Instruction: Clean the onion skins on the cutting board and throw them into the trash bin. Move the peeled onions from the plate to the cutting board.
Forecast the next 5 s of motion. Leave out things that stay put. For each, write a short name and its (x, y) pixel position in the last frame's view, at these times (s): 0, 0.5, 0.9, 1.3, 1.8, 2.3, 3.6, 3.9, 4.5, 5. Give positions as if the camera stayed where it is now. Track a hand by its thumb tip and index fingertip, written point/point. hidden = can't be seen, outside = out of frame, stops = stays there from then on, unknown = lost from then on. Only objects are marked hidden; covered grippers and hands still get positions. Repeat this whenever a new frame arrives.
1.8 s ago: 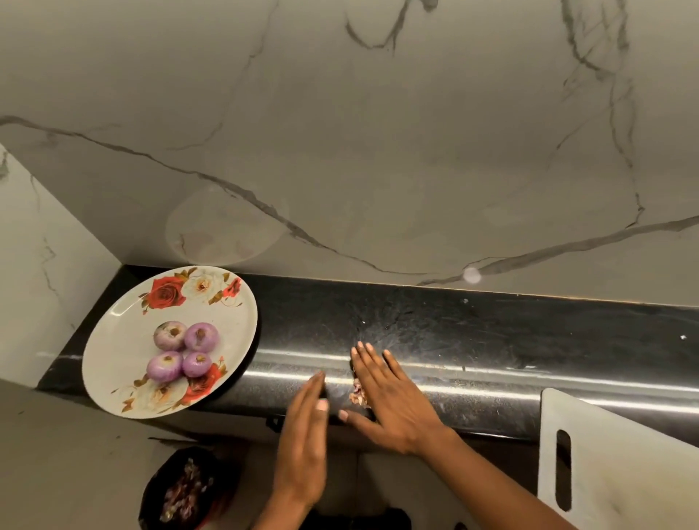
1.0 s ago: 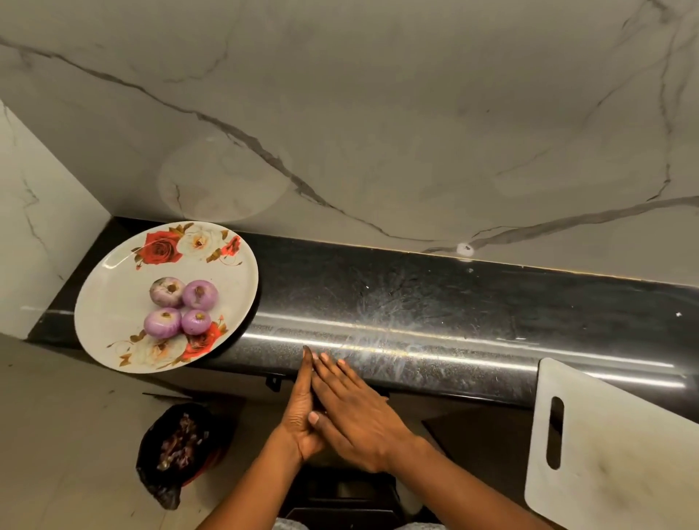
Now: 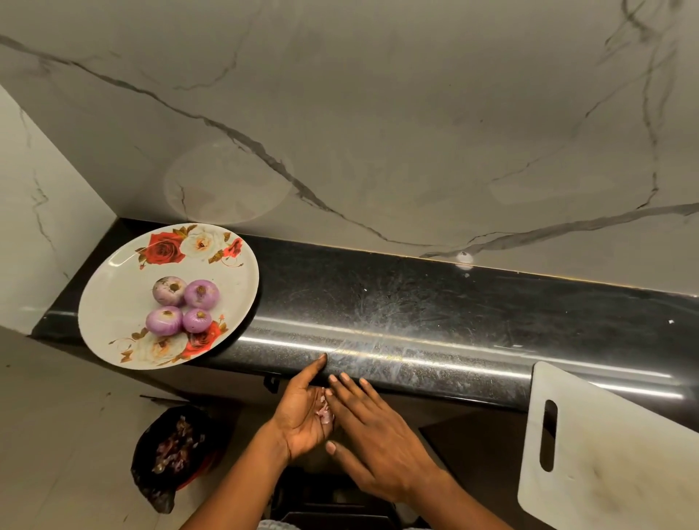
onion skin scraps: (324, 413) (312, 415) (272, 426) (177, 472) (160, 472) (159, 451) hidden hidden hidden hidden
white cutting board: (620, 464) (620, 464) (620, 464) (620, 464) (620, 464) (620, 464) (620, 464) (620, 464) (630, 483) (553, 424)
left hand: (335, 362)/(362, 392) (328, 368)/(354, 400) (271, 389)/(307, 394) (164, 450)/(197, 428) (145, 470)/(157, 455) (123, 458)/(148, 438) (316, 395)/(340, 383) (486, 419)/(505, 417) (542, 466)/(549, 465) (470, 405)/(477, 395)
right hand: (329, 440)/(326, 389) (325, 446)/(316, 400) (305, 404)/(300, 375) (229, 431)/(213, 431) (173, 442)/(161, 448) (169, 434)/(166, 440) (391, 379)/(366, 372) (577, 416)/(553, 399) (635, 507)/(637, 487) (629, 447)/(641, 426)

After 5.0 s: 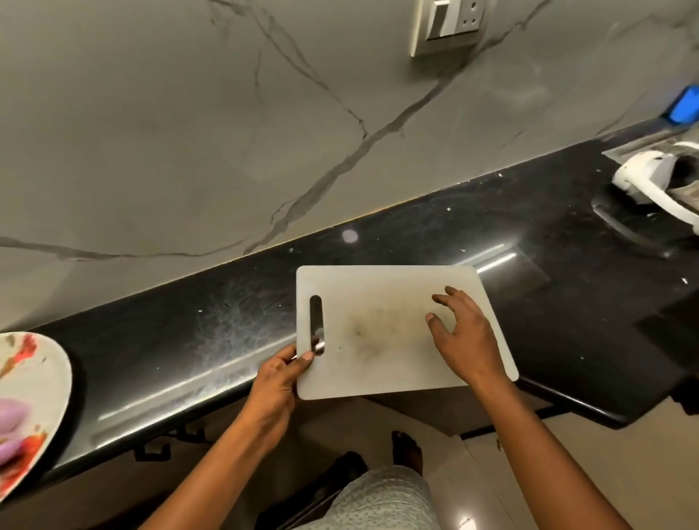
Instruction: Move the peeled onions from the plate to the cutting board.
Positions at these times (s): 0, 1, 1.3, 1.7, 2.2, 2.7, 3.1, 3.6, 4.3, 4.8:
white cutting board: (399, 330) (232, 321) (233, 322) (227, 321) stops
purple peeled onion: (5, 416) (5, 416) (5, 416) (5, 416) (5, 416) outside (12, 378) (201, 320) (211, 324) (207, 325)
purple peeled onion: outside outside outside outside outside outside outside (148, 344) (181, 340) (182, 339)
left hand: (312, 356)/(318, 344) (143, 371)/(137, 368) (143, 372)/(133, 374) (130, 367)/(126, 373) outside outside outside (153, 351)/(138, 330) (189, 349)/(170, 323) (99, 368)/(73, 346)
right hand: (431, 316)/(435, 296) (304, 300)/(318, 278) (305, 305)/(319, 283) (291, 304)/(299, 283) (43, 391)/(32, 367) outside (6, 399)/outside (189, 331)/(187, 312) (212, 342)/(199, 307) (145, 346)/(131, 316)

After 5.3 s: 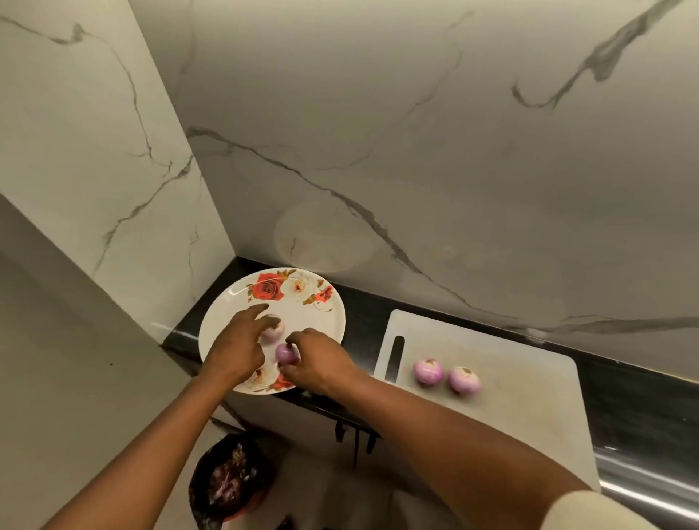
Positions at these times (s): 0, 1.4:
pale peeled onion: (272, 329) (509, 392)
small purple peeled onion: (286, 354) (536, 399)
left hand: (263, 347)/(277, 319) (529, 402)/(518, 380)
right hand: (280, 365)/(289, 353) (541, 404)/(544, 389)

